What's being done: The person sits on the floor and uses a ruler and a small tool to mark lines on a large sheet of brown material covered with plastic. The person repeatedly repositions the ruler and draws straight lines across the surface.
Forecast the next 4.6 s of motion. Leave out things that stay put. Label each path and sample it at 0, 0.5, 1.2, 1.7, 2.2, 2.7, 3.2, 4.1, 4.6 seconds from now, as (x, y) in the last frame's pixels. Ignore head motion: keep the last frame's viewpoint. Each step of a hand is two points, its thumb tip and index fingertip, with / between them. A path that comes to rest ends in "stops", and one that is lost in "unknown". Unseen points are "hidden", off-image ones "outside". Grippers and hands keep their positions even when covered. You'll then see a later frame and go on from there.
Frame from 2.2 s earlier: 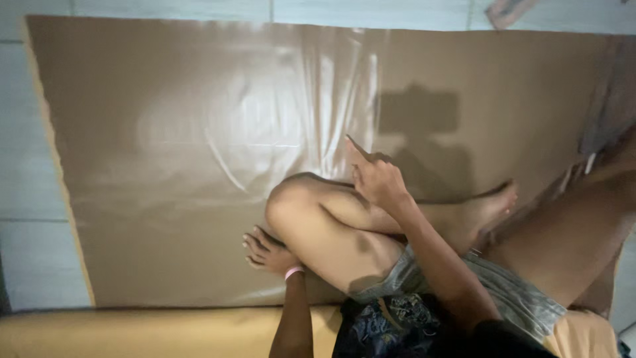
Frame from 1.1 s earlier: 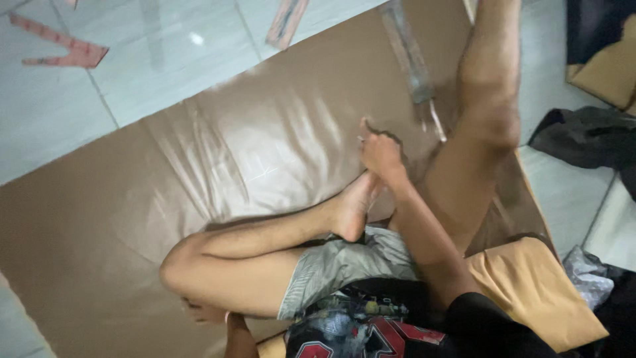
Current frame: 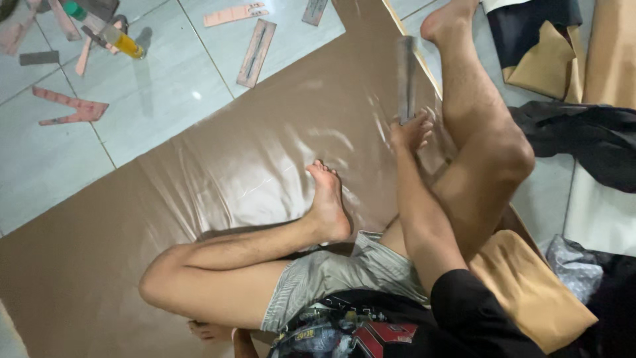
pink slotted ruler template: (256, 53) (256, 53) (234, 31) (330, 48) (355, 72) (345, 80) (346, 78) stops
long dark gray ruler template: (406, 80) (230, 74) (182, 88) stops
left hand: (311, 164)/(333, 161) (277, 135)/(310, 125) (239, 115)/(236, 129) (239, 105)/(230, 117) (209, 211)/(190, 226) (344, 81)/(324, 58) (353, 102)/(333, 72) (357, 105)/(335, 73) (361, 106)/(337, 74)
right hand: (390, 105)/(431, 97) (238, 106)/(254, 90) (230, 57)/(254, 26) (337, 55)/(337, 50) (375, 97)/(375, 66) (372, 108)/(360, 80) (372, 108)/(362, 82) (376, 107)/(365, 82) (377, 105)/(369, 81)

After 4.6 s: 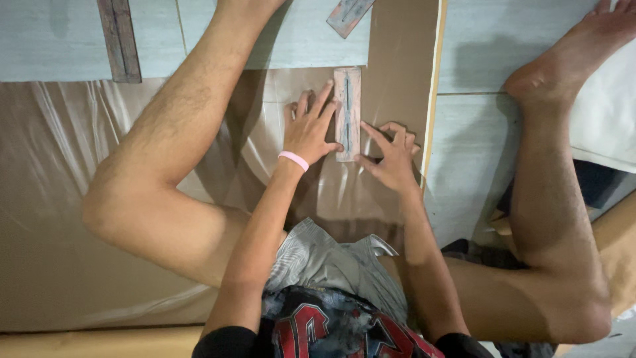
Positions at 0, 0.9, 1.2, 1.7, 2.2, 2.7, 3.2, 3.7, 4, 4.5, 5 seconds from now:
pink slotted ruler template: (347, 114) (351, 114) (350, 114) (350, 114) (349, 114) (376, 120) stops
thin marking tool: hidden hidden (353, 167) (363, 90) (360, 143) (396, 147) (412, 144) (409, 143) (408, 143) (414, 123) (409, 128)
left hand: (339, 153)/(335, 102) (343, 152)/(354, 95) (343, 151)/(353, 95) (343, 154)/(338, 86) (345, 152)/(338, 85) (364, 158)/(376, 111) (368, 156)/(378, 108) stops
right hand: (357, 160)/(366, 128) (381, 132)/(367, 115) (376, 185)/(358, 169) (384, 115)/(370, 95) (375, 155)/(361, 145) (418, 162)/(405, 151) (435, 153)/(424, 147) (431, 152)/(420, 147) (429, 151)/(417, 146) (427, 131)/(416, 123) (396, 135)/(391, 120)

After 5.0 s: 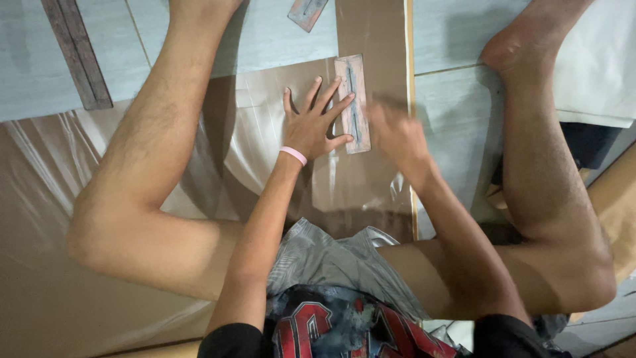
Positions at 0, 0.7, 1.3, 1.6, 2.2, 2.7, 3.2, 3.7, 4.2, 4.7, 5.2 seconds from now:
pink slotted ruler template: (353, 104) (353, 102) (350, 102) (354, 102) (378, 98) stops
thin marking tool: (388, 110) (382, 118) (363, 142) (392, 117) (411, 119) (410, 116) (411, 108) (398, 54) (389, 107) (381, 152) (401, 93)
left hand: (351, 142)/(352, 97) (350, 141)/(346, 87) (350, 139)/(337, 77) (355, 142)/(355, 95) (376, 137)/(379, 92) (374, 136)/(378, 93) (373, 136)/(378, 92) (373, 135)/(377, 91) (373, 136)/(377, 92) (372, 136)/(377, 92) (372, 135)/(370, 79)
right hand: (378, 120)/(370, 105) (394, 132)/(382, 119) (375, 151)/(363, 140) (415, 138)/(398, 127) (443, 124)/(423, 122) (443, 120)/(425, 117) (441, 113)/(423, 111) (411, 71)/(403, 57) (400, 135)/(393, 117) (401, 169)/(384, 152) (413, 109)/(400, 96)

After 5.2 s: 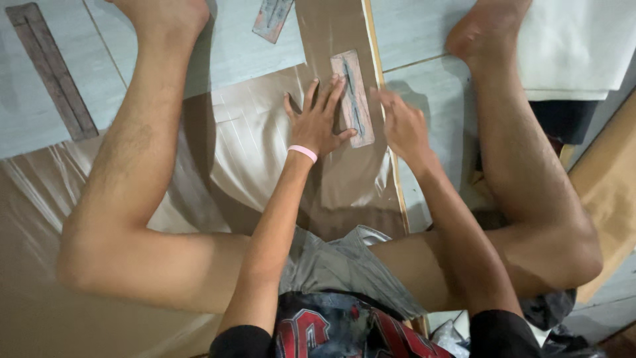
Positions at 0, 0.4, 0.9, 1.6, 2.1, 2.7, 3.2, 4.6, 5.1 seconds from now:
pink slotted ruler template: (353, 98) (351, 99) (338, 108) (295, 138) (167, 153) (105, 4) outside outside outside
thin marking tool: (375, 92) (362, 105) (393, 102) (475, 105) hidden hidden hidden (40, 338) hidden
left hand: (354, 137)/(343, 82) (352, 137)/(332, 78) (336, 140)/(332, 86) (306, 145)/(282, 125) (191, 148)/(170, 155) (134, 47)/(111, 31) outside (14, 354)/outside outside
right hand: (389, 106)/(374, 95) (379, 119)/(367, 111) (410, 114)/(399, 107) (479, 116)/(478, 107) (488, 163)/(510, 150) (366, 189)/(374, 166) (355, 174)/(362, 156) (46, 341)/(34, 335) outside

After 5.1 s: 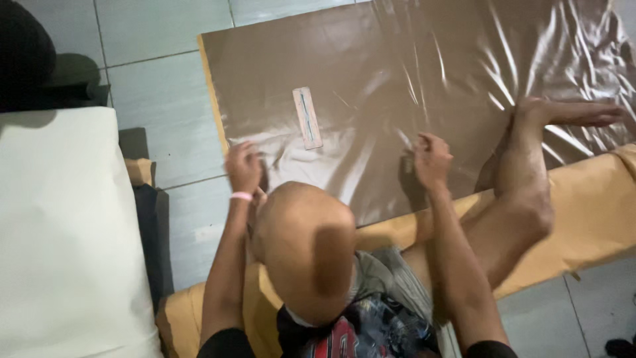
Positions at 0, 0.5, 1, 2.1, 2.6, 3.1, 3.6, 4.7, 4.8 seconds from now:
pink slotted ruler template: (308, 118) (295, 117) (268, 152) (256, 142) (258, 145) (256, 145) (256, 133) stops
thin marking tool: hidden hidden hidden hidden hidden hidden hidden (243, 116) (260, 105)
left hand: (256, 145)/(256, 135) (312, 156)/(311, 132) (250, 175)/(239, 147) (261, 174)/(243, 132) (264, 182)/(248, 140) (262, 185)/(246, 139) (260, 152)/(259, 134) (268, 172)/(270, 139) (271, 159)/(267, 137)
right hand: (414, 135)/(419, 126) (314, 145)/(317, 124) (286, 179)/(280, 147) (273, 167)/(273, 139) (277, 173)/(276, 145) (275, 172)/(274, 144) (285, 116)/(289, 113) (256, 108)/(249, 111) (265, 103)/(258, 105)

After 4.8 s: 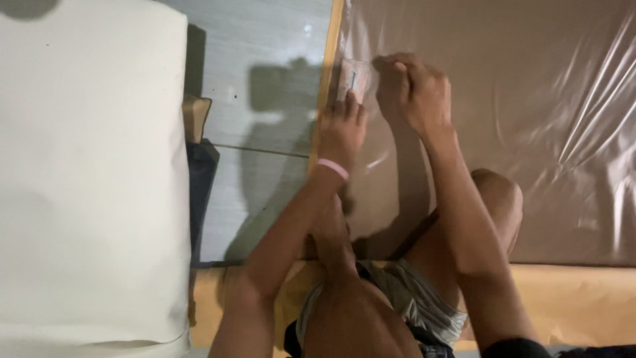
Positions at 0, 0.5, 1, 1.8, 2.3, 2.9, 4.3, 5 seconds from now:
pink slotted ruler template: (351, 94) (350, 108) (348, 108) (346, 107) (372, 115) stops
thin marking tool: (388, 61) (351, 171) (373, 137) (358, 140) (385, 146) (387, 146) (395, 77) (377, 160)
left hand: (351, 129)/(362, 98) (333, 126)/(352, 103) (331, 148)/(347, 92) (335, 155)/(347, 94) (357, 161)/(379, 106) (353, 163)/(371, 108) (349, 157)/(369, 109) (350, 154)/(370, 106)
right hand: (397, 64)/(385, 58) (364, 186)/(355, 176) (386, 144)/(380, 139) (377, 154)/(369, 144) (409, 154)/(399, 149) (412, 152)/(401, 148) (407, 94)/(403, 82) (393, 167)/(385, 164)

